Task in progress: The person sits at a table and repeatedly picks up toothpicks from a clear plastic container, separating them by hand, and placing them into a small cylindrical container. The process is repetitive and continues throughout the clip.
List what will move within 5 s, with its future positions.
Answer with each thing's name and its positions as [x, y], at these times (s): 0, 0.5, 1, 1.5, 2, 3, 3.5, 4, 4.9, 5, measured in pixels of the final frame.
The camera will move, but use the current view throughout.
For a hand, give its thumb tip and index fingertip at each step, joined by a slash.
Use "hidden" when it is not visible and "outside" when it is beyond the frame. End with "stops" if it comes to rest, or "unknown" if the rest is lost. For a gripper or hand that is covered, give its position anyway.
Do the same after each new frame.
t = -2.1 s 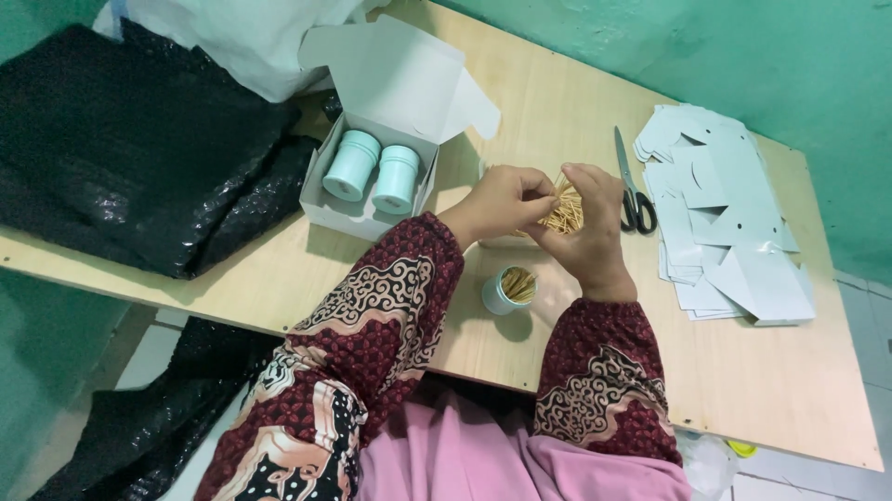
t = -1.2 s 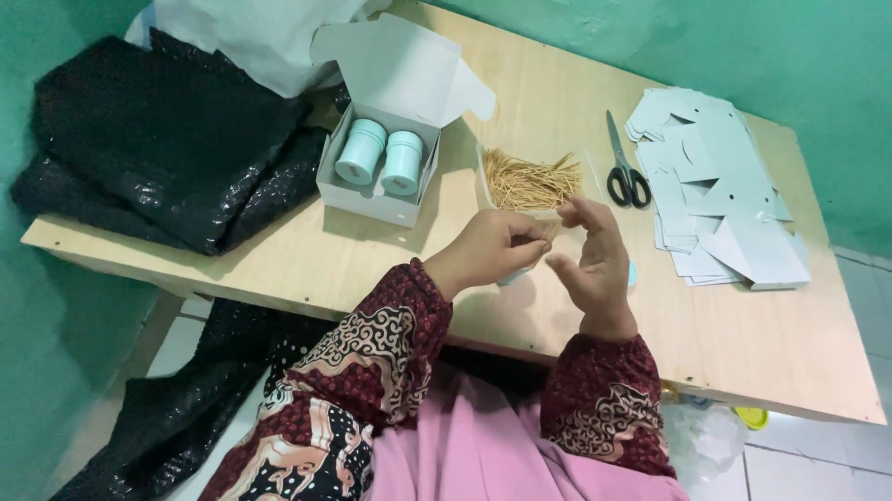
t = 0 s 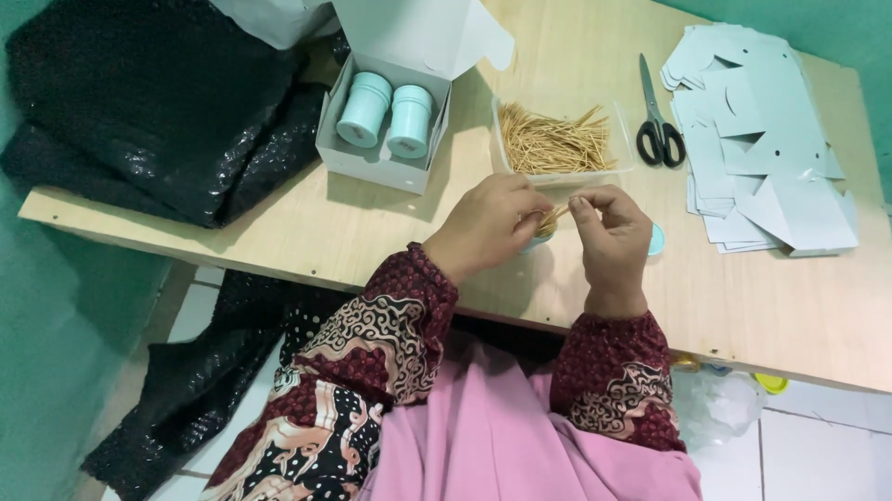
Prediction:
small bunch of toothpicks: [553, 216] [534, 217] hidden hidden hidden hidden hidden hidden hidden hidden
small bunch of toothpicks: hidden hidden hidden hidden hidden [585, 115] [608, 104] [576, 106] [564, 92] [558, 86]
left hand: [542, 219]/[548, 212] [530, 212]/[537, 205] [510, 192]/[520, 185] [527, 147]/[532, 151] [542, 123]/[556, 117] [558, 129]/[560, 122] [554, 121]/[556, 118] [576, 116]/[579, 108] [566, 105]/[571, 106] [562, 99]/[568, 102]
right hand: [574, 200]/[574, 197] [541, 214]/[541, 206] [571, 159]/[576, 149] [541, 160]/[551, 153] [557, 154]/[550, 148] [581, 129]/[584, 130] [603, 117]/[601, 119] [573, 118]/[570, 130] [561, 122]/[564, 119] [554, 133]/[575, 102]

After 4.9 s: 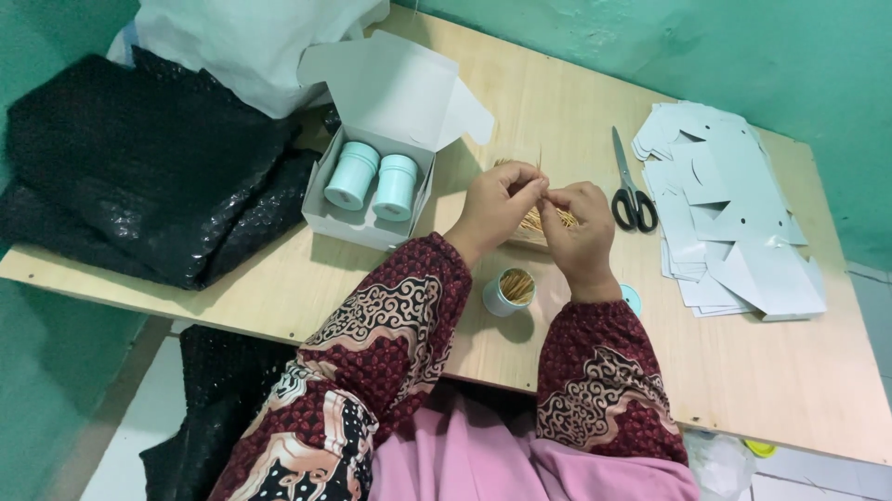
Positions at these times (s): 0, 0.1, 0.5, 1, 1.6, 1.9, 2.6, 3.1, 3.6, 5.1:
small bunch of toothpicks: [539, 170] [534, 165] [548, 178] [551, 185] [553, 193] stops
left hand: [542, 181]/[547, 183] [538, 176]/[544, 179] [543, 188]/[551, 188] [545, 197]/[550, 196] [547, 205]/[551, 200] [549, 207]/[551, 201] [545, 205]/[547, 204] [546, 206]/[550, 203] stops
right hand: [537, 197]/[540, 194] [531, 206]/[549, 181] [504, 243]/[564, 159] [503, 245]/[572, 156] [500, 253]/[569, 158] [497, 251]/[563, 160] [500, 242]/[546, 171] [500, 240]/[550, 170] [537, 216]/[559, 168] [563, 198]/[565, 186]

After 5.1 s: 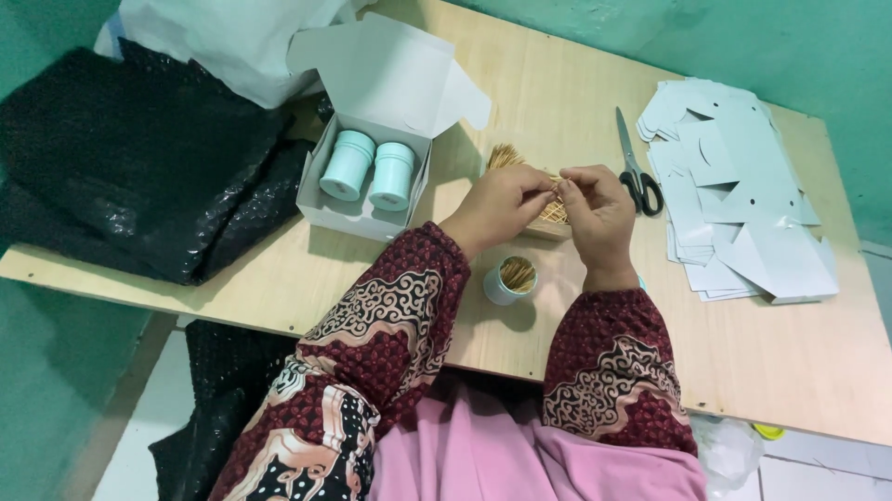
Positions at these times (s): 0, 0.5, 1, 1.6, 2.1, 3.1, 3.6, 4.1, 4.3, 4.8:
small bunch of toothpicks: [556, 181] [566, 197] [536, 260] [519, 266] hidden hidden hidden hidden hidden hidden
small bunch of toothpicks: hidden hidden hidden hidden hidden hidden hidden [568, 178] [573, 163] [567, 159]
left hand: [550, 196]/[558, 190] [560, 208]/[569, 197] [531, 265]/[534, 262] [504, 257]/[516, 255] [504, 260]/[518, 261] [545, 177]/[545, 179] [546, 176]/[542, 180] [550, 163]/[547, 165] [549, 162]/[544, 165] [552, 167]/[550, 158]
right hand: [565, 183]/[566, 170] [570, 194]/[572, 191] [540, 253]/[544, 252] [567, 259]/[565, 250] [544, 261]/[551, 266] [560, 187]/[573, 196] [563, 189]/[576, 193] [572, 187]/[576, 186] [578, 179]/[579, 179] [570, 178]/[571, 177]

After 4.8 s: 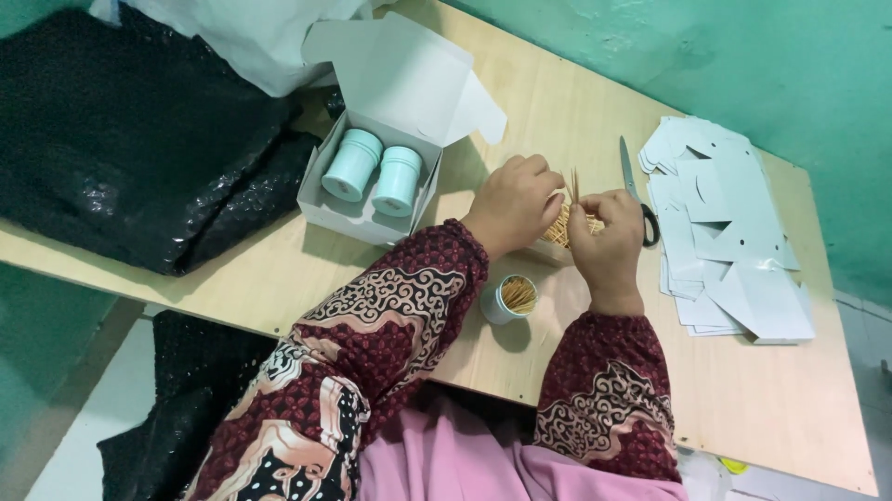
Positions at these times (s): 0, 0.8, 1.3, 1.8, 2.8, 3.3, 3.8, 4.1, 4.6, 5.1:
small bunch of toothpicks: [574, 189] [575, 176] [578, 187] [578, 191] [585, 218] [534, 279] [525, 282] [517, 283] [517, 290] hidden
left hand: [559, 195]/[558, 186] [570, 189]/[573, 188] [572, 200]/[576, 199] [571, 203]/[578, 199] [565, 236]/[579, 238] [517, 267]/[538, 278] [512, 257]/[529, 270] [512, 255]/[521, 272] [511, 265]/[514, 283] [504, 241]/[521, 261]
right hand: [575, 209]/[577, 208] [533, 228]/[590, 165] [530, 236]/[596, 169] [533, 233]/[592, 171] [592, 222]/[595, 222] [544, 272]/[548, 269] [531, 274]/[535, 271] [519, 281]/[523, 284] [544, 278]/[522, 288] [569, 327]/[568, 321]

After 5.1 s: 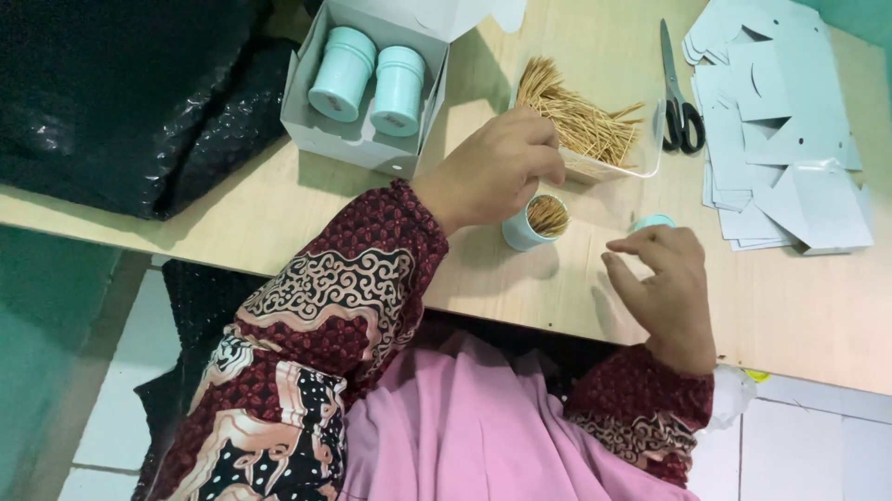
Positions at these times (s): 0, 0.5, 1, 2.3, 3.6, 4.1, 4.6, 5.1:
single toothpick: [609, 299] [559, 269] [605, 109] hidden hidden hidden hidden hidden
small bunch of toothpicks: hidden hidden hidden hidden [609, 89] [596, 67] [614, 114] [613, 120]
left hand: [535, 161]/[555, 182] [527, 151]/[543, 164] [535, 145]/[546, 135] [542, 160]/[549, 143] [611, 96]/[618, 89] [600, 79]/[604, 76] [607, 122]/[611, 123] [607, 127]/[616, 122]
right hand: [608, 253]/[608, 247] [590, 262]/[594, 267] [625, 125]/[629, 123] [616, 118]/[616, 116] [611, 116]/[618, 115] [610, 116]/[623, 99] [560, 156]/[642, 68] [564, 162]/[635, 83]

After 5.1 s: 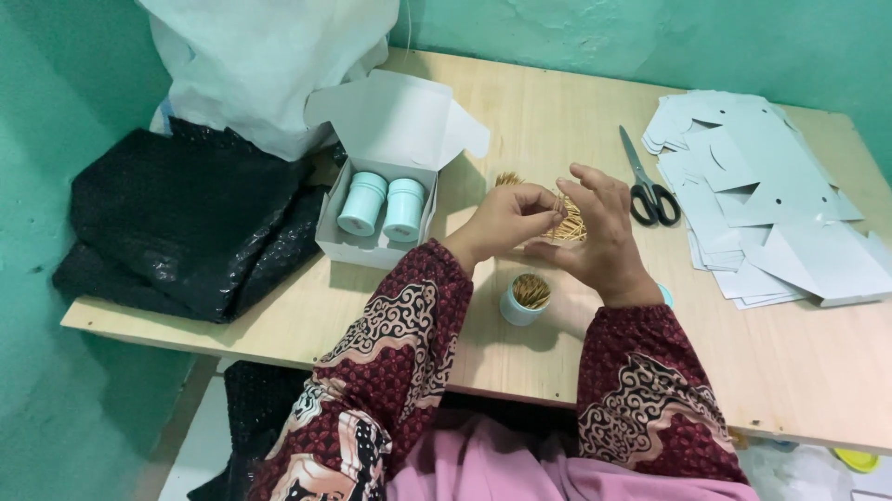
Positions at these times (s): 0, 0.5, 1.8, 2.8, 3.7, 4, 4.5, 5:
small bunch of toothpicks: [562, 209] [550, 242] [526, 282] [530, 286] hidden hidden hidden hidden
left hand: [558, 215]/[565, 210] [544, 249]/[552, 241] [515, 265]/[530, 273] [515, 267]/[529, 278] [537, 203]/[550, 203] [536, 201]/[549, 207] [539, 201]/[547, 207] [531, 186]/[539, 164]
right hand: [526, 246]/[559, 182] [554, 230]/[554, 212] [528, 279]/[532, 276] [552, 278]/[538, 279] [551, 226]/[553, 220] [545, 226]/[549, 217] [543, 225]/[547, 214] [555, 191]/[555, 184]

